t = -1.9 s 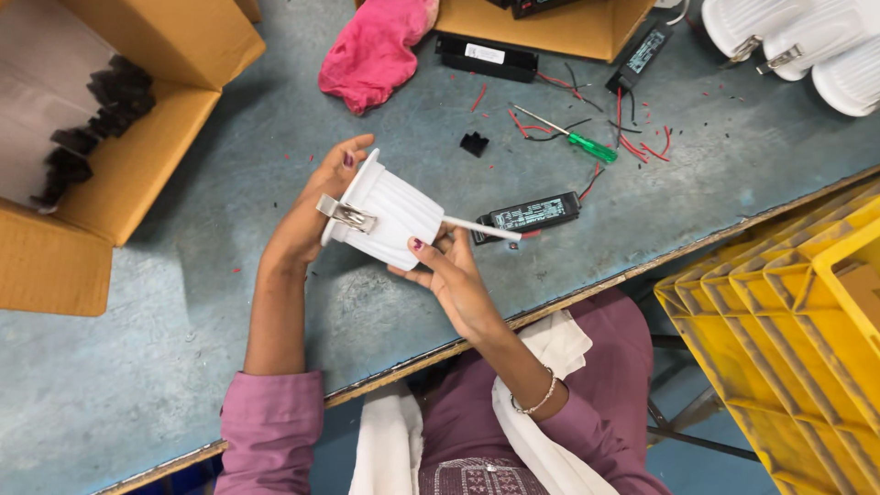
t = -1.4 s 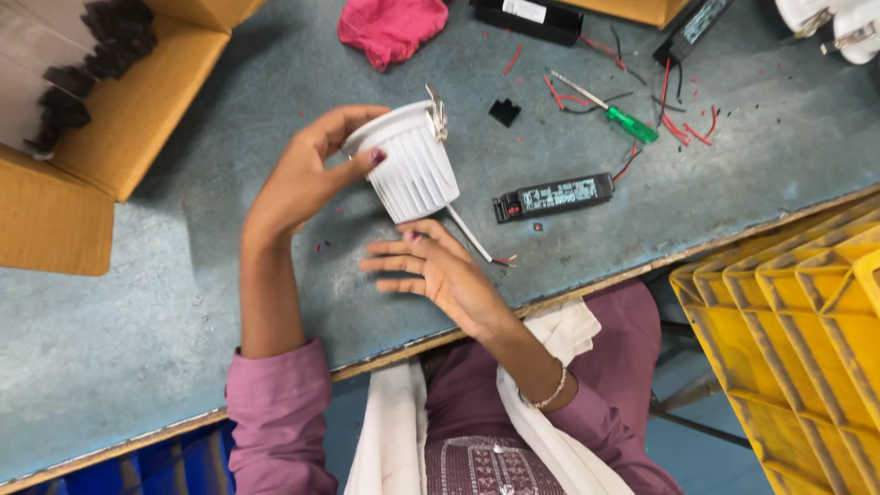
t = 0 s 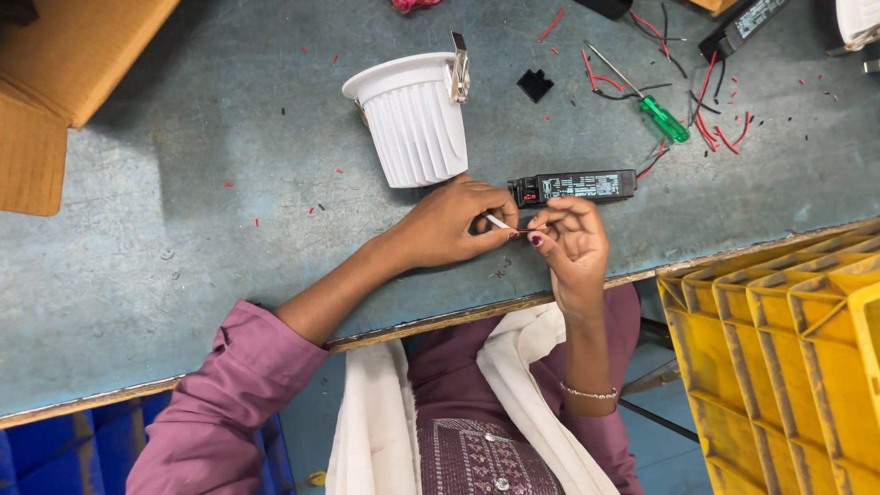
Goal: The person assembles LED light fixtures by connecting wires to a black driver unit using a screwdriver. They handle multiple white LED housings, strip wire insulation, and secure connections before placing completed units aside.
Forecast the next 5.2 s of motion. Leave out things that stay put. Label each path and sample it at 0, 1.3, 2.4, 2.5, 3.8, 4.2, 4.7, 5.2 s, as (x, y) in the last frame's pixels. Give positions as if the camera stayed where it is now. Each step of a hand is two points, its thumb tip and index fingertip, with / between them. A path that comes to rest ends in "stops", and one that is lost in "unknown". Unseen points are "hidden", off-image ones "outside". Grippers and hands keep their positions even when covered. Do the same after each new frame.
left hand: (512, 241)/(505, 228) (521, 238)/(514, 233) (542, 234)/(533, 224) (541, 235)/(531, 223) (526, 237)/(522, 233) (524, 238)/(525, 230) (518, 249)/(518, 247) (522, 252)/(517, 249)
right hand: (535, 235)/(554, 202) (534, 247)/(542, 245) (560, 237)/(565, 236) (559, 237)/(567, 237) (554, 246)/(560, 244) (562, 258)/(561, 260) (546, 243)/(553, 233) (549, 253)/(553, 254)

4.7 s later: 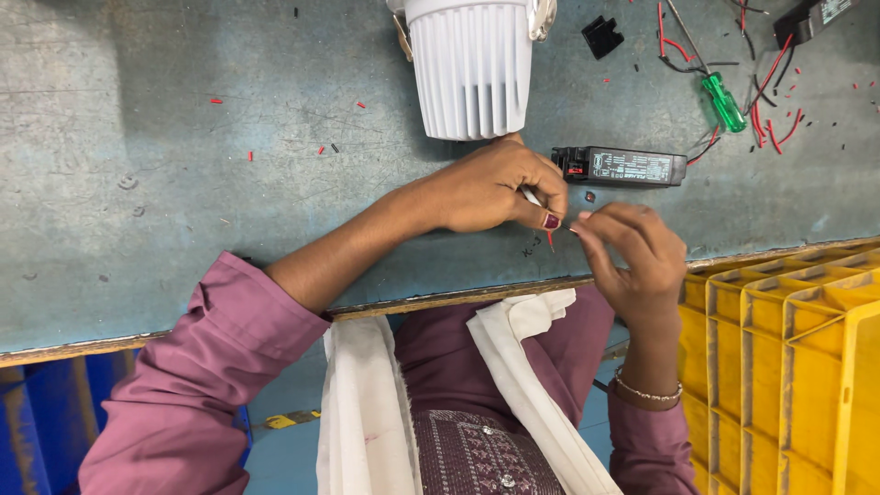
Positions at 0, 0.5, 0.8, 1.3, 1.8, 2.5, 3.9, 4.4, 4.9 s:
black LED driver unit: (622, 166) (622, 166) (622, 166) (622, 166) (622, 166) (622, 166) (604, 194) stops
green-handled screwdriver: (712, 84) (712, 84) (712, 84) (712, 84) (712, 84) (712, 84) (843, 234) (727, 241) (704, 258)
left hand: (549, 227)/(549, 225) (552, 231)/(546, 227) (550, 229)/(548, 223) (550, 231)/(545, 224) (549, 224)/(552, 220) (550, 226)/(556, 223) (535, 198)/(530, 198) (540, 202)/(530, 195) (534, 207)/(529, 196)
right hand: (576, 223)/(591, 214) (577, 235)/(580, 237) (599, 237)/(604, 235) (573, 234)/(585, 231) (599, 231)/(604, 228) (617, 221)/(619, 213) outside (860, 250)/(766, 282) (850, 265)/(745, 290)

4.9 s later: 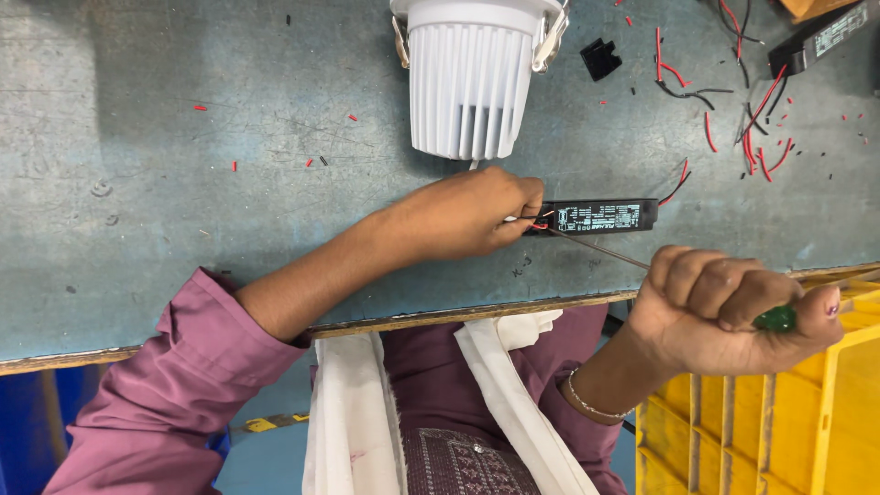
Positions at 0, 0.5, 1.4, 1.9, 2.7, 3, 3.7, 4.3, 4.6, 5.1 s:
green-handled screwdriver: (694, 286) (697, 281) (685, 279) (686, 279) (690, 283) (690, 277) (688, 258) (688, 258) (688, 261) (684, 265)
left hand: (527, 227)/(522, 216) (523, 228)/(522, 218) (524, 223)/(520, 206) (530, 225)/(525, 210) (533, 220)/(537, 202) (532, 217)/(532, 202) (546, 214)/(534, 204) (529, 218)/(529, 212) (527, 225)/(530, 210) (524, 227)/(529, 214)
right hand: (839, 304)/(734, 321) (837, 296)/(738, 316) (829, 294)/(732, 316) (835, 284)/(738, 314) (825, 307)/(737, 324) (825, 301)/(729, 319) (817, 254)/(734, 287) (818, 259)/(724, 292) (811, 262)/(732, 290) (835, 266)/(733, 296)

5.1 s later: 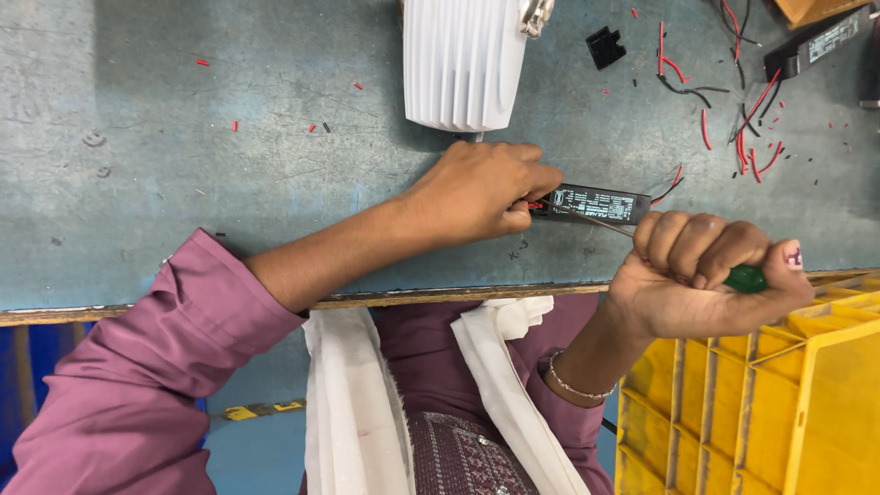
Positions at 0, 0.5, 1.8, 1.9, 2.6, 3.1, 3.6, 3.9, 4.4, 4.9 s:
green-handled screwdriver: (677, 253) (679, 250) (683, 247) (682, 246) (673, 247) (665, 272) (668, 274) (672, 275) (670, 271) (668, 268)
right hand: (821, 255)/(722, 283) (798, 255)/(720, 280) (811, 248)/(730, 276) (831, 240)/(733, 275) (812, 242)/(720, 277) (788, 289)/(704, 307) (791, 296)/(708, 310) (795, 298)/(713, 312) (811, 291)/(715, 305) (792, 281)/(705, 302)

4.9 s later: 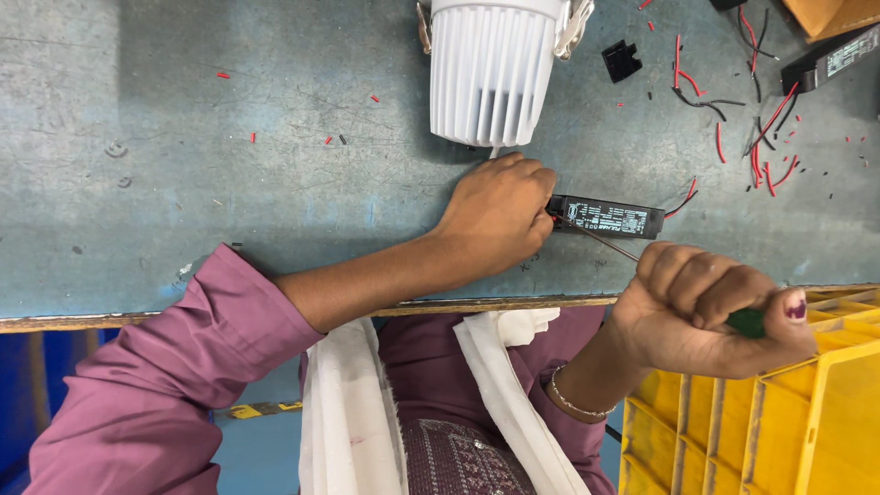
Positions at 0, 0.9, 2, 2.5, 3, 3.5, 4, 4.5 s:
black LED driver unit: (605, 217) (606, 219) (605, 220) (602, 218) (600, 218) (595, 217) (596, 221) (582, 222)
green-handled screwdriver: (681, 285) (682, 284) (683, 282) (680, 282) (762, 224) (706, 150) stops
small black plastic terminal cover: (620, 60) (620, 60) (620, 60) (620, 60) (620, 60) (620, 60) (636, 97) (630, 187)
left hand: (540, 214)/(531, 207) (536, 214)/(528, 214) (538, 220)/(530, 215) (533, 215)/(529, 213) (535, 226)/(532, 210) (510, 215)/(532, 199) (521, 236)/(528, 217) (519, 219)/(518, 219)
right hand: (808, 303)/(717, 319) (815, 306)/(720, 323) (796, 297)/(714, 318) (794, 300)/(708, 315) (788, 197)/(748, 223) (646, 117)/(664, 82) (619, 119)/(652, 75) (605, 207)/(632, 154)

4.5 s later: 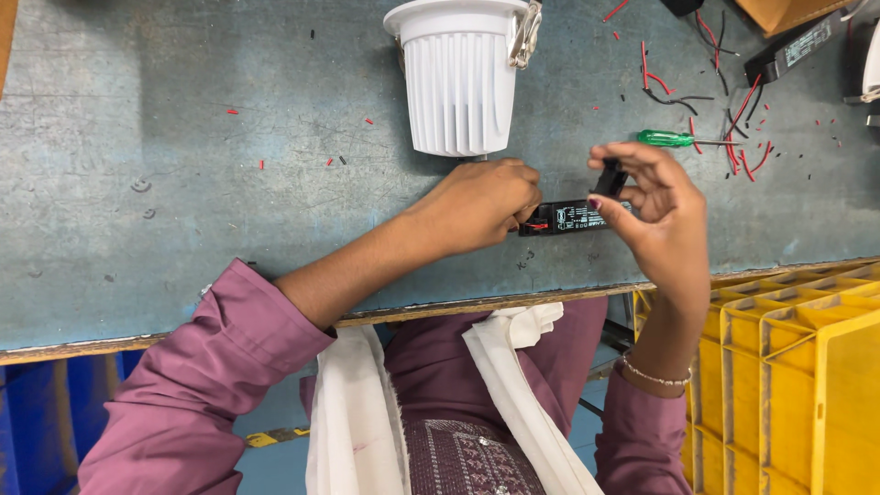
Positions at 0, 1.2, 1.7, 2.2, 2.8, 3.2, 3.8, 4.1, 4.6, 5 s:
black LED driver unit: (572, 217) (583, 217) (575, 221) (603, 224) (587, 227) (588, 227) (581, 229) (585, 230) stops
small black plastic terminal cover: (610, 179) (542, 221) (538, 224) (546, 225) (556, 226) (561, 223) (560, 224) (555, 226) (557, 222) (563, 226)
left hand: (512, 220)/(511, 220) (514, 215)/(518, 210) (510, 223)/(523, 213) (553, 236)/(550, 195) (559, 240)/(567, 198) (557, 250)/(560, 210) (540, 243)/(549, 213) (533, 243)/(553, 212) (532, 240)/(550, 210) (536, 229)/(555, 209)
right hand: (591, 201)/(610, 149) (544, 245)/(545, 200) (548, 242)/(549, 208) (536, 244)/(547, 216) (543, 245)/(568, 209) (546, 238)/(588, 214) (540, 244)/(582, 215) (551, 250)/(583, 203) (568, 248)/(582, 214) (568, 252)/(581, 215)

